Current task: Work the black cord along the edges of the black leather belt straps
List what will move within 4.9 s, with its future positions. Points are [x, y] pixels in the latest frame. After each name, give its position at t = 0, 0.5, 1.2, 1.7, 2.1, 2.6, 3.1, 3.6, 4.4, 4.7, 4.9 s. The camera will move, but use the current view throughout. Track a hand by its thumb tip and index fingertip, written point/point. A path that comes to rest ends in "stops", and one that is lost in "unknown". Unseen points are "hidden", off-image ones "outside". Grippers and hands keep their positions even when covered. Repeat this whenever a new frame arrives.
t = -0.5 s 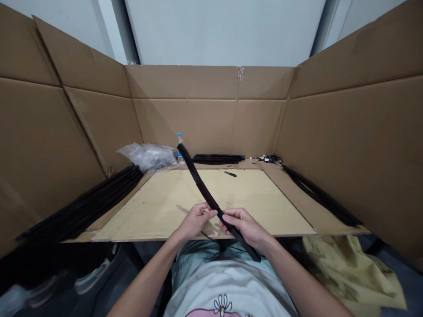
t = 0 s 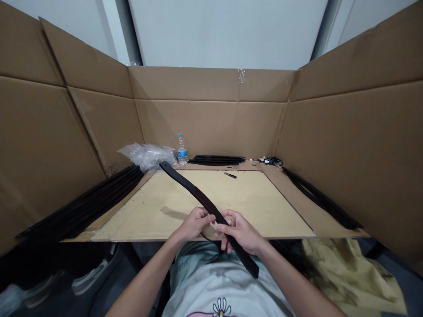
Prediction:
left hand: [218, 217]/[214, 225] [215, 208]/[206, 222] [216, 215]/[203, 227] [211, 206]/[202, 218] [210, 206]/[202, 218] [208, 204]/[202, 218] [211, 206]/[202, 220] [213, 209]/[203, 222] stops
right hand: [215, 224]/[219, 221] [218, 225]/[213, 220] [220, 237]/[222, 232] [224, 224]/[217, 214] [221, 222]/[225, 227] [220, 222]/[220, 219] [218, 222]/[227, 222] [214, 227]/[222, 223] [215, 227]/[225, 224] [217, 222]/[218, 218] [214, 231]/[220, 223]

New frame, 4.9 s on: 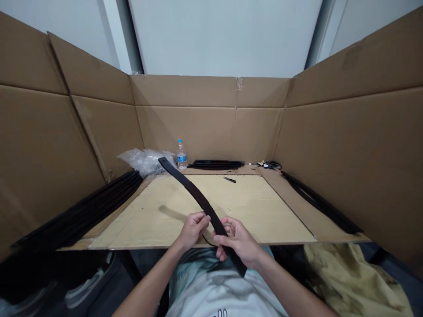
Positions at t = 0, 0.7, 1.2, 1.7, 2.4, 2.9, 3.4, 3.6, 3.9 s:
black strap with cord-wrapped middle: [206, 208] [209, 208] [204, 207] [206, 208] [214, 207] stops
left hand: [211, 216]/[202, 228] [211, 217]/[202, 230] [212, 216]/[205, 228] [213, 219]/[206, 229] [221, 223]/[218, 227] [224, 225]/[224, 228] [224, 221]/[223, 223] stops
right hand: [213, 237]/[219, 228] [214, 241]/[222, 231] [215, 232]/[215, 226] [217, 228]/[219, 219] [221, 217]/[226, 223] [222, 220]/[227, 226] [223, 215]/[232, 228] [225, 214]/[229, 227] [224, 214]/[227, 229]

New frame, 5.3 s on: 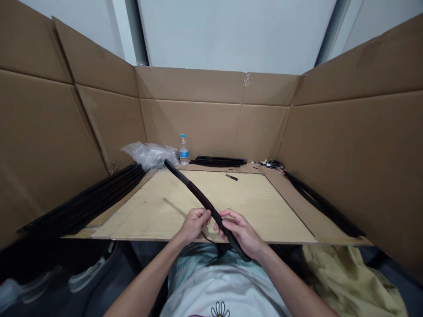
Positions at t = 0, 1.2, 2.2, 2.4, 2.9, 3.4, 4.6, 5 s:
black strap with cord-wrapped middle: [208, 206] [205, 201] [204, 197] [204, 199] [205, 195] [208, 198] [206, 196] [199, 197]
left hand: [212, 211]/[207, 224] [217, 208]/[209, 218] [210, 200]/[207, 213] [211, 202]/[206, 215] [212, 201]/[206, 214] [214, 204]/[206, 217] [216, 207]/[207, 219] [217, 208]/[210, 215]
right hand: [222, 221]/[218, 217] [223, 227]/[221, 222] [228, 217]/[220, 210] [226, 220]/[222, 219] [228, 212]/[230, 217] [225, 229]/[226, 222] [228, 219]/[232, 218] [225, 227]/[221, 213]

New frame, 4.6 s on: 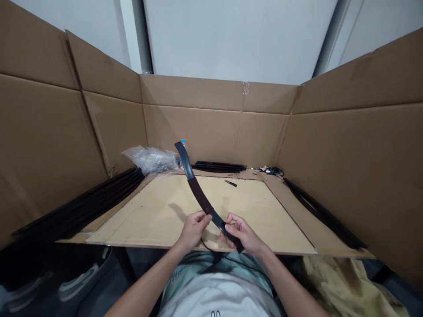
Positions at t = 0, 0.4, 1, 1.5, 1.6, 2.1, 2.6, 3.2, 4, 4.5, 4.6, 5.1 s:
black strap with cord-wrapped middle: [204, 203] [196, 203] [200, 200] [197, 206] [198, 207] [205, 209] [207, 203] [211, 210] [213, 212] [215, 212] [215, 212] [213, 210]
left hand: [214, 214]/[204, 226] [214, 215]/[207, 222] [214, 214]/[208, 225] [211, 212]/[205, 224] [212, 213]/[205, 225] [215, 217]/[205, 229] [215, 219]/[207, 232] [223, 227]/[223, 236] [222, 224]/[219, 228] [223, 225]/[220, 231] [222, 224]/[217, 231] [216, 215]/[207, 224]
right hand: [225, 227]/[229, 225] [222, 235]/[219, 220] [222, 234]/[224, 225] [225, 232]/[219, 220] [224, 236]/[218, 222] [222, 251]/[227, 233] [216, 254]/[226, 230] [221, 236]/[225, 228] [222, 220]/[227, 236] [222, 219]/[226, 237] [222, 218]/[225, 237] [222, 220]/[215, 225]

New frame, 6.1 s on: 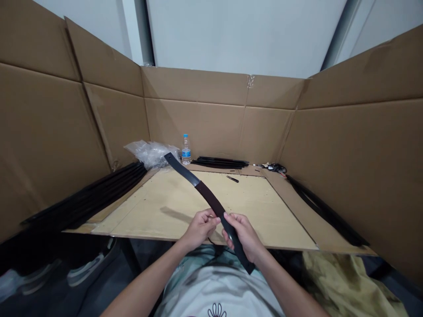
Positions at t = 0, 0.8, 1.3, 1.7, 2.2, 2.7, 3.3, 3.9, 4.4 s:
left hand: [222, 218]/[218, 221] [217, 213]/[209, 217] [214, 209]/[206, 217] [216, 213]/[208, 216] [215, 211]/[208, 216] [217, 216]/[209, 219] [219, 215]/[211, 215] [217, 212]/[207, 217] [219, 219]/[208, 220]
right hand: [224, 212]/[228, 226] [219, 229]/[220, 223] [224, 215]/[228, 219] [218, 226]/[218, 220] [223, 218]/[224, 218] [215, 233]/[221, 226] [222, 219]/[223, 216] [223, 216]/[225, 218] [218, 227]/[228, 223]

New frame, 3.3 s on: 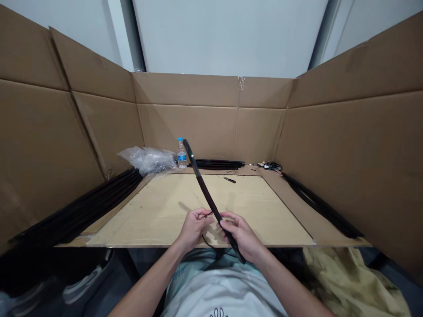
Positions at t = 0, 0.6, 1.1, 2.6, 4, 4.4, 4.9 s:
black strap with cord-wrapped middle: [211, 203] [210, 206] [211, 207] [198, 219] [202, 204] [208, 214] [210, 211]
left hand: [216, 218]/[209, 218] [214, 215]/[204, 220] [216, 221]/[206, 223] [214, 219]/[210, 221] [218, 223]/[217, 216] [221, 231]/[218, 232] [219, 224]/[214, 229]
right hand: [219, 221]/[220, 219] [220, 219]/[222, 220] [215, 230]/[225, 225] [210, 243]/[218, 240] [213, 230]/[215, 218] [219, 218]/[221, 227] [219, 216]/[225, 228]

